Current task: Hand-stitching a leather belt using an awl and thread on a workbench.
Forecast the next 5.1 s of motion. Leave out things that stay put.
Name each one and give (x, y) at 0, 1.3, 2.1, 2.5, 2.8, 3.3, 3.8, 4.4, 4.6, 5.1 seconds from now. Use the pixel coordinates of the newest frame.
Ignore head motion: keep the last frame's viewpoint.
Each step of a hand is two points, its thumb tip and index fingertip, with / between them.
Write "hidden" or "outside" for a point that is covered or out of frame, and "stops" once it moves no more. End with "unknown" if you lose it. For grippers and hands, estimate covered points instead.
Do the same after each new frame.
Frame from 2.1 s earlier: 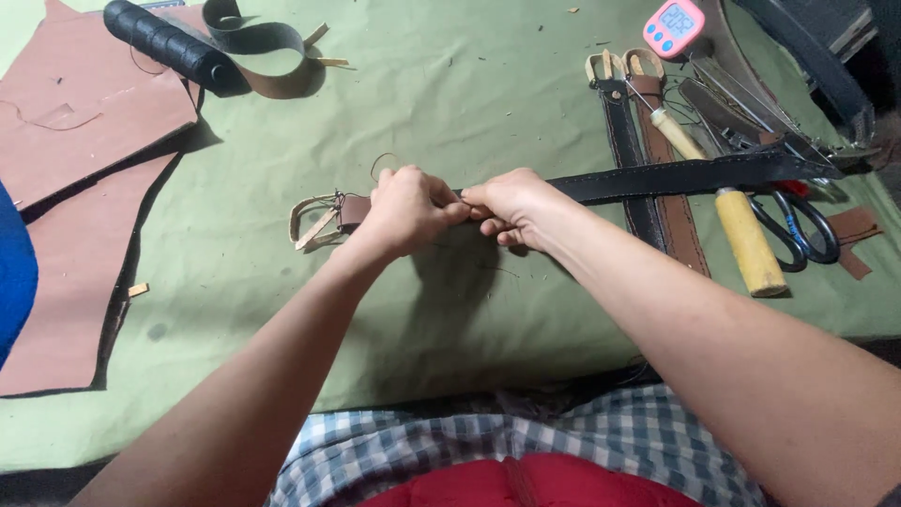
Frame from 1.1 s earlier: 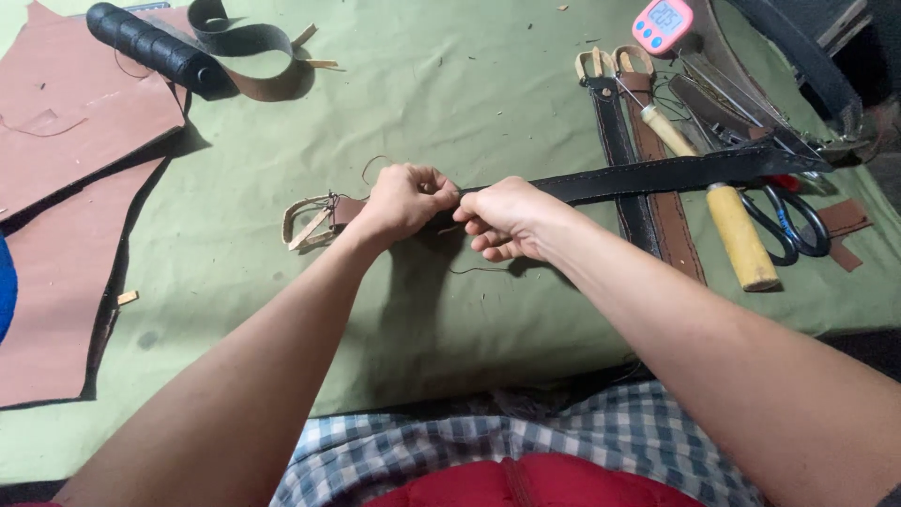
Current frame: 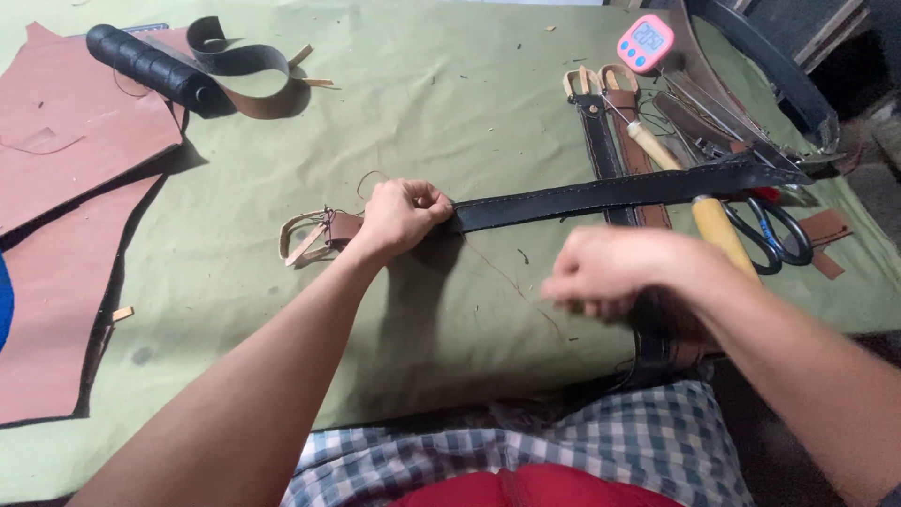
left hand: (448, 211)/(446, 208) (421, 215)/(418, 213) (449, 194)/(449, 200) (444, 192)/(442, 203) (442, 195)/(431, 207) (453, 177)/(455, 188) (451, 190)/(440, 203) (450, 202)/(446, 208) (442, 200)/(433, 211) (409, 182)/(407, 185)
right hand: (555, 298)/(571, 316) (460, 213)/(456, 206) stops

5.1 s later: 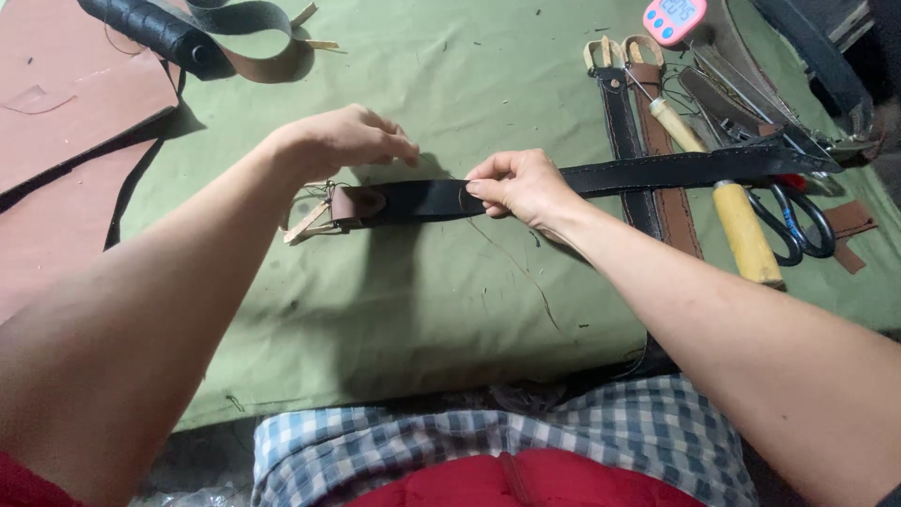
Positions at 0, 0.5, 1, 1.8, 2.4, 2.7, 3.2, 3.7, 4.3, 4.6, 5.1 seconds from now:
black leather belt with gold buckle and brown tab: (577, 179) (577, 180) (578, 178) (581, 180) (583, 180) (600, 176) (576, 179) stops
slim awl with pale wooden handle: (666, 114) (666, 114) (666, 114) (670, 115) (717, 3) (506, 162) (498, 214) (485, 241) (486, 241) (487, 238) (494, 246)
thin brown stitching thread: (500, 246) (501, 249) (502, 247) (544, 306) stops
left hand: (416, 156)/(414, 159) (403, 145)/(401, 137) (454, 187)/(445, 188) (452, 189)/(444, 196) (465, 191)/(442, 197) (453, 190)/(444, 185) (448, 188)/(446, 186) (449, 187)/(445, 186) (448, 188)/(445, 185) (448, 192)/(447, 188) (445, 197)/(446, 192)
right hand: (472, 188)/(470, 178) (468, 186)/(470, 183) (475, 184)/(470, 174) (668, 139)/(685, 118) (716, 16)/(692, 45) (501, 164)/(490, 167) (486, 190)/(485, 186) (467, 217)/(475, 185) (466, 214)/(474, 184) (467, 217)/(479, 183) (473, 221)/(474, 190)

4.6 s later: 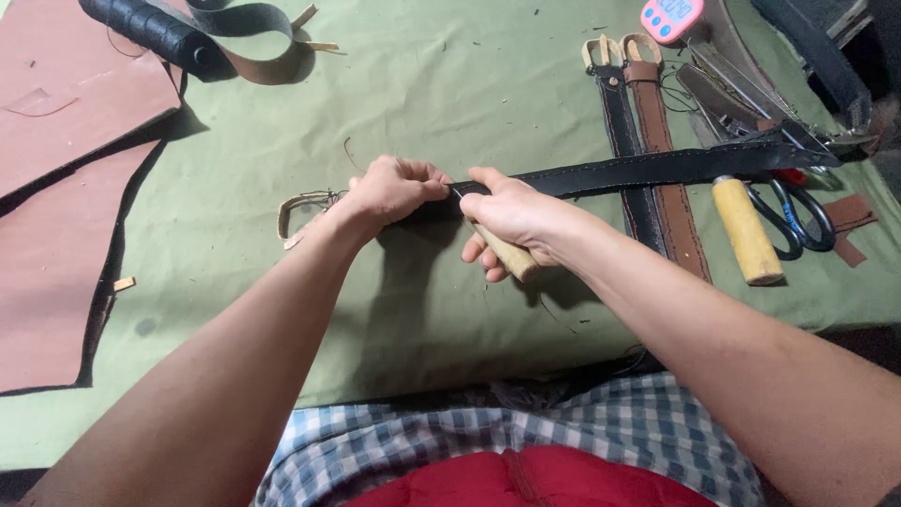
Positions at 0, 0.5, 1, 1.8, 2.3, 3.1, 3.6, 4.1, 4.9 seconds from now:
thin brown stitching thread: (548, 304) (548, 304) (548, 304) (548, 304) (501, 245) (439, 166) (444, 171) (424, 161) (442, 179)
left hand: (448, 191)/(447, 187) (444, 196)/(446, 192) (453, 202)/(452, 198) (425, 165)/(442, 170) (443, 176)/(442, 190) (431, 167)/(428, 162) (443, 171)/(439, 168) (409, 144)/(402, 152) (441, 193)/(435, 185)

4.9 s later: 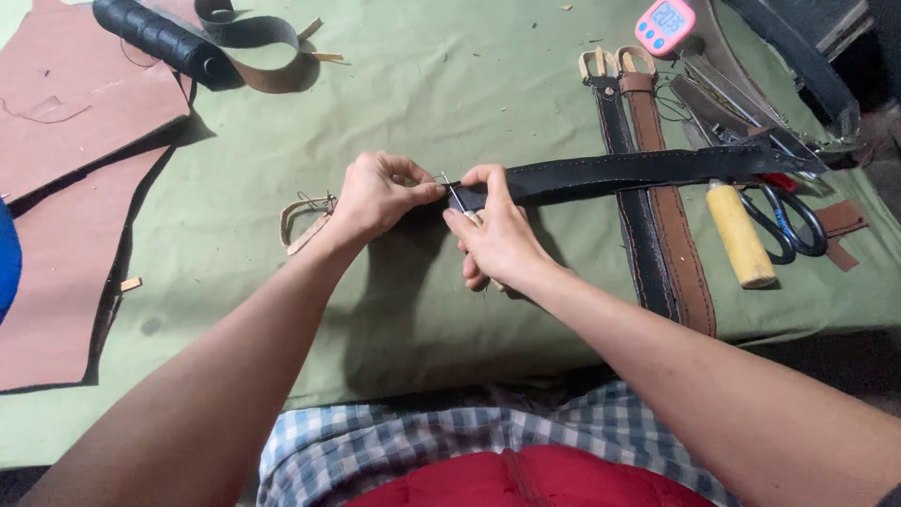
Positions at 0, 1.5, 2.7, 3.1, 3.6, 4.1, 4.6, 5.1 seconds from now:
right hand: (452, 212)/(464, 183) (459, 215)/(455, 184) (460, 211)/(452, 175) (460, 209)/(442, 186) (461, 206)/(450, 172) (459, 199)/(450, 179) (456, 187)/(439, 178) (457, 195)/(448, 168)

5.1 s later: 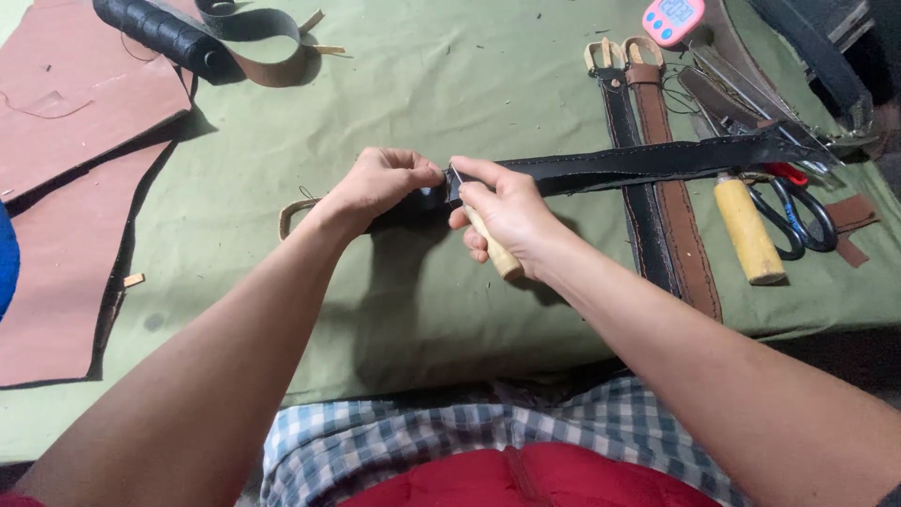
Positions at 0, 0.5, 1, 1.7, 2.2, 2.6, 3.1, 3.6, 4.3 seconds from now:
slim awl with pale wooden handle: (480, 225) (476, 231) (481, 230) (638, 154) (681, 115) (673, 110) stops
thin brown stitching thread: (446, 179) (445, 178) (446, 178) (504, 257) stops
right hand: (464, 189)/(454, 162) (456, 198)/(448, 168) (465, 198)/(461, 164) (603, 127)/(604, 93) (679, 112)/(715, 46) (483, 161)/(477, 157) (450, 195)/(455, 187) (450, 186)/(453, 186) (458, 183)/(456, 174)

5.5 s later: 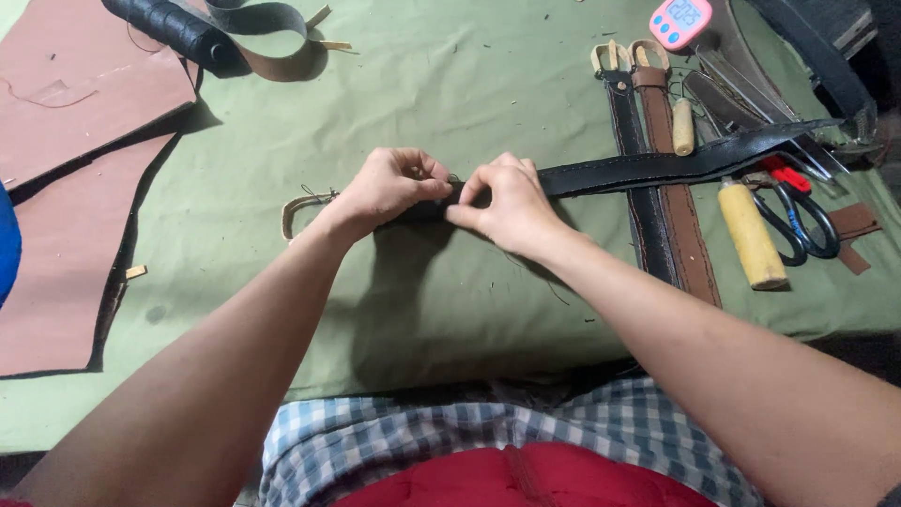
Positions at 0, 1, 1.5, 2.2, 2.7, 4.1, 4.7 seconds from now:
thin brown stitching thread: (539, 276) (507, 257) (459, 203) (459, 196) (523, 256) (531, 252) (525, 240)
right hand: (456, 214)/(463, 207) (470, 205)/(477, 209) (465, 199)/(469, 205) (465, 198)/(465, 204) (465, 188)/(461, 186) (466, 184)/(464, 180) (468, 178)/(467, 180)

